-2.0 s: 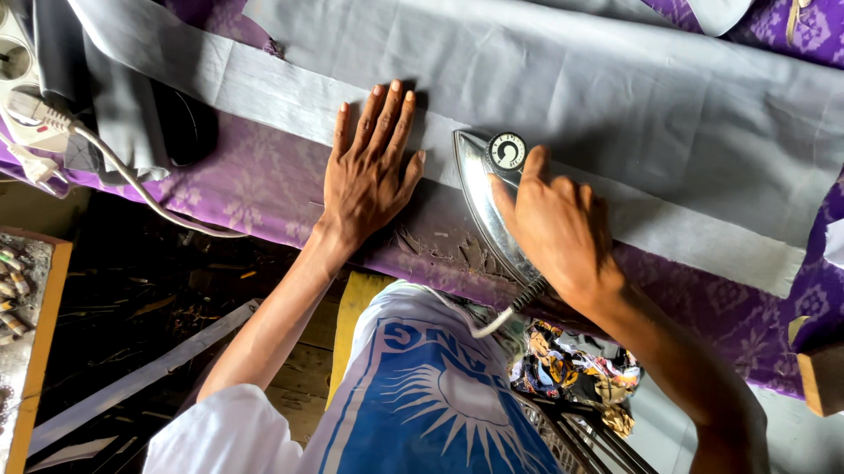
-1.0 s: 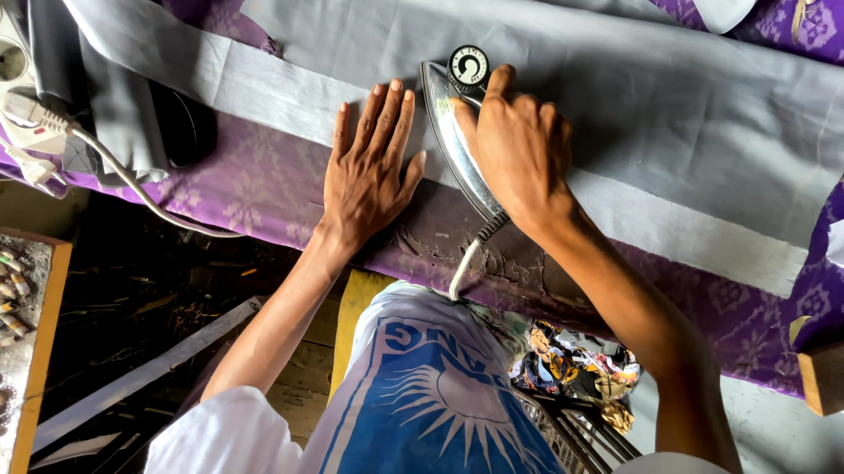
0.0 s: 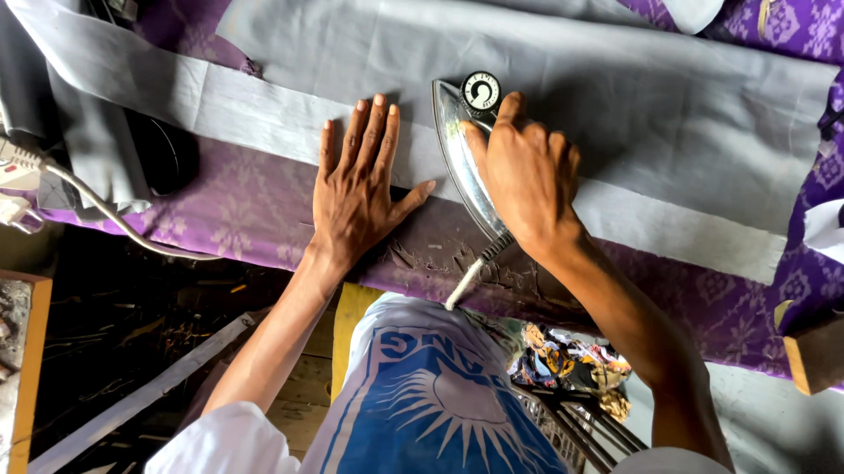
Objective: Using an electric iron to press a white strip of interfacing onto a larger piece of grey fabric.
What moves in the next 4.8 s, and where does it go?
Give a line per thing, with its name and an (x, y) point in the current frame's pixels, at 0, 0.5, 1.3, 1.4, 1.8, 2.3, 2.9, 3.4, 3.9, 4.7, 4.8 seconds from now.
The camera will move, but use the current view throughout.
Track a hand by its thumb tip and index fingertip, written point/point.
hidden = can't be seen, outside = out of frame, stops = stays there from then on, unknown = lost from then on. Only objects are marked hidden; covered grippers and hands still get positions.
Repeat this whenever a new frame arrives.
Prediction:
electric iron: (484, 158) (495, 160) (549, 171) (563, 165) (533, 184) (563, 180) (594, 226) (646, 255) (748, 293) (735, 289) (715, 277)
white interfacing strip: (409, 155) (409, 155) (409, 155) (409, 155) (409, 155) (409, 155) (409, 155) (409, 155) (409, 155) (508, 169) (511, 161)
large grey fabric piece: (561, 95) (561, 95) (561, 95) (561, 95) (561, 95) (561, 95) (561, 95) (561, 95) (561, 95) (533, 82) (531, 73)
left hand: (436, 182)/(396, 111) (436, 181)/(396, 107) (432, 174)/(428, 119) (425, 171)/(423, 116) (428, 172)/(422, 116) (438, 176)/(432, 120) (481, 195)/(494, 142) (491, 183)/(509, 138) (660, 212)/(698, 208) (727, 168)/(758, 145) (704, 154)/(740, 135)
right hand: (465, 128)/(520, 96) (478, 136)/(533, 104) (532, 144)/(568, 142) (539, 160)/(590, 144) (512, 197)/(557, 167) (539, 187)/(586, 158) (577, 208)/(624, 200) (642, 232)/(680, 231) (768, 268)/(795, 288) (743, 260)/(776, 294) (725, 247)/(757, 273)

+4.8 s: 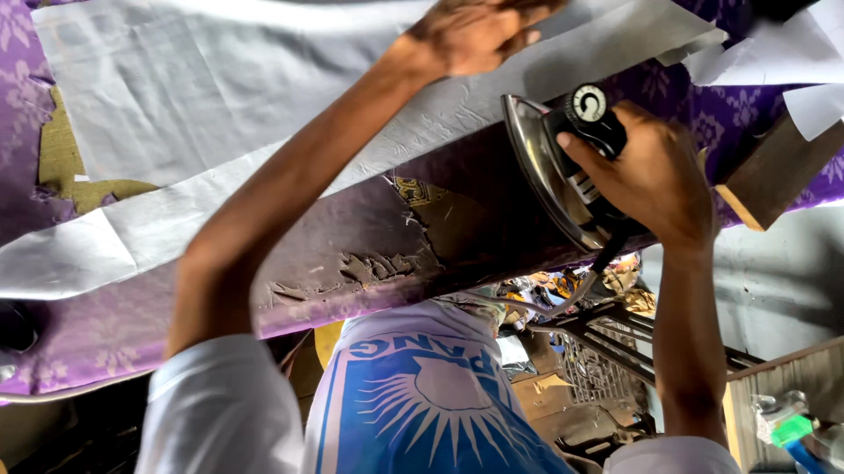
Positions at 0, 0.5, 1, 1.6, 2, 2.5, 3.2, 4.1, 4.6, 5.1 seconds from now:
electric iron: (574, 169) (508, 124) (507, 121) (521, 117) (528, 112) (419, 119) (423, 118) (466, 117) (464, 120) (481, 115)
left hand: (525, 45)/(551, 6) (430, 164)/(440, 99) (434, 191)/(448, 115) (437, 189)/(451, 118) (376, 97)/(400, 60) (374, 141)/(339, 71) (373, 142)/(341, 73) (373, 145)/(344, 76) (408, 174)/(415, 110) (412, 175)/(419, 110)
right hand: (566, 135)/(611, 145) (493, 89)/(538, 84) (492, 90)/(537, 83) (507, 86)/(549, 84) (514, 78)/(557, 74) (393, 85)/(436, 67) (402, 86)/(447, 53) (445, 84)/(494, 52) (447, 84)/(493, 47) (463, 81)/(512, 55)

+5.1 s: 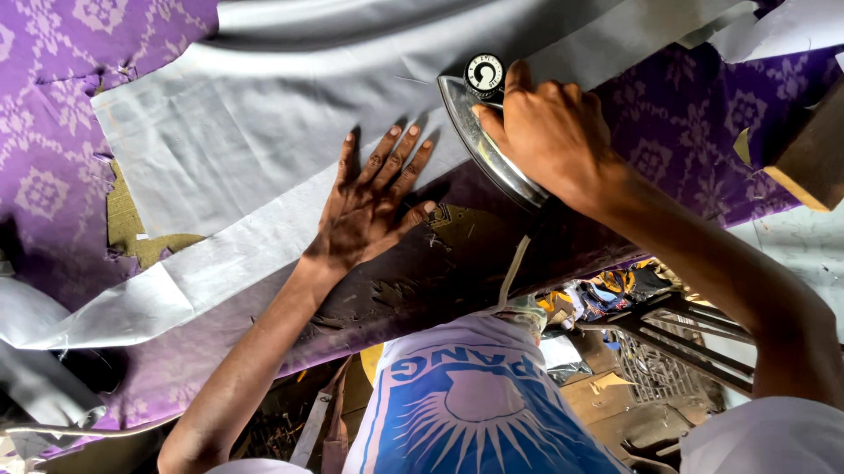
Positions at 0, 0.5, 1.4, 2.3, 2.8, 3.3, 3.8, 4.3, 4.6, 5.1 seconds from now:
electric iron: (496, 137) (503, 136) (534, 130) (616, 108) (553, 148) (563, 143) (620, 143) (599, 157) (530, 143) (359, 195)
white interfacing strip: (353, 192) (353, 192) (353, 192) (353, 192) (353, 192) (353, 192) (353, 192) (388, 167) (368, 181) (338, 217)
large grey fabric piece: (346, 90) (346, 90) (346, 90) (346, 90) (346, 90) (346, 90) (346, 90) (353, 83) (359, 82) (361, 80)
left hand: (434, 204)/(433, 142) (431, 204)/(428, 139) (430, 208)/(426, 142) (442, 196)/(432, 141) (483, 176)/(487, 113) (483, 177)/(489, 115) (497, 142)/(519, 98) (503, 70)/(530, 37) (355, 210)/(353, 159) (226, 280)/(180, 249)
right hand: (473, 108)/(521, 73) (484, 104)/(531, 83) (512, 97)/(564, 77) (598, 70)/(646, 67) (533, 116)/(583, 95) (545, 107)/(591, 93) (603, 112)/(648, 100) (588, 124)/(640, 118) (507, 116)/(555, 101) (317, 176)/(359, 146)

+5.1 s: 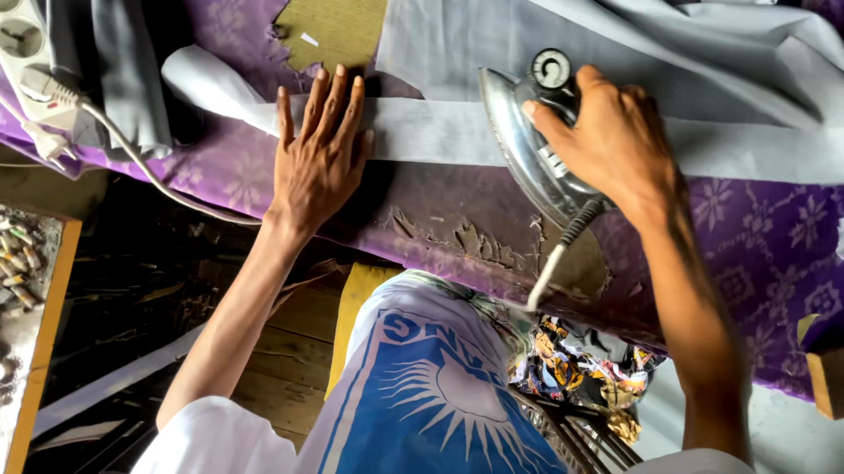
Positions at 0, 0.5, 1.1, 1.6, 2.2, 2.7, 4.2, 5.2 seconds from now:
electric iron: (543, 145) (422, 136) (432, 146) (478, 152) (491, 158) (518, 161) (513, 146) (413, 176)
white interfacing strip: (580, 142) (529, 136) stops
large grey fabric piece: (607, 59) (589, 60) stops
left hand: (370, 132)/(360, 78) (362, 142)/(342, 79) (344, 142)/(325, 82) (349, 140)/(335, 78) (410, 143)/(405, 85) (428, 144)/(450, 86) (420, 203)/(417, 140) (325, 158)/(312, 109)
right hand: (533, 104)/(576, 107) (403, 106)/(444, 97) (408, 115)/(458, 78) (460, 124)/(517, 92) (477, 126)/(532, 95) (509, 128)/(562, 113) (504, 116)/(547, 118) (394, 155)/(436, 132)

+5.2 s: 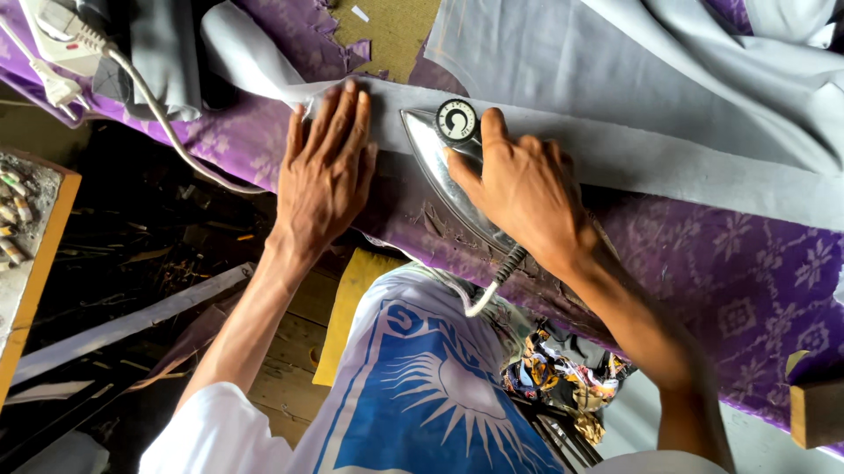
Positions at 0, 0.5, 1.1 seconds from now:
left hand: (372, 145)/(366, 91) (352, 137)/(350, 84) (354, 142)/(350, 85)
right hand: (449, 153)/(494, 134) (453, 159)/(501, 152) (447, 178)/(488, 166)

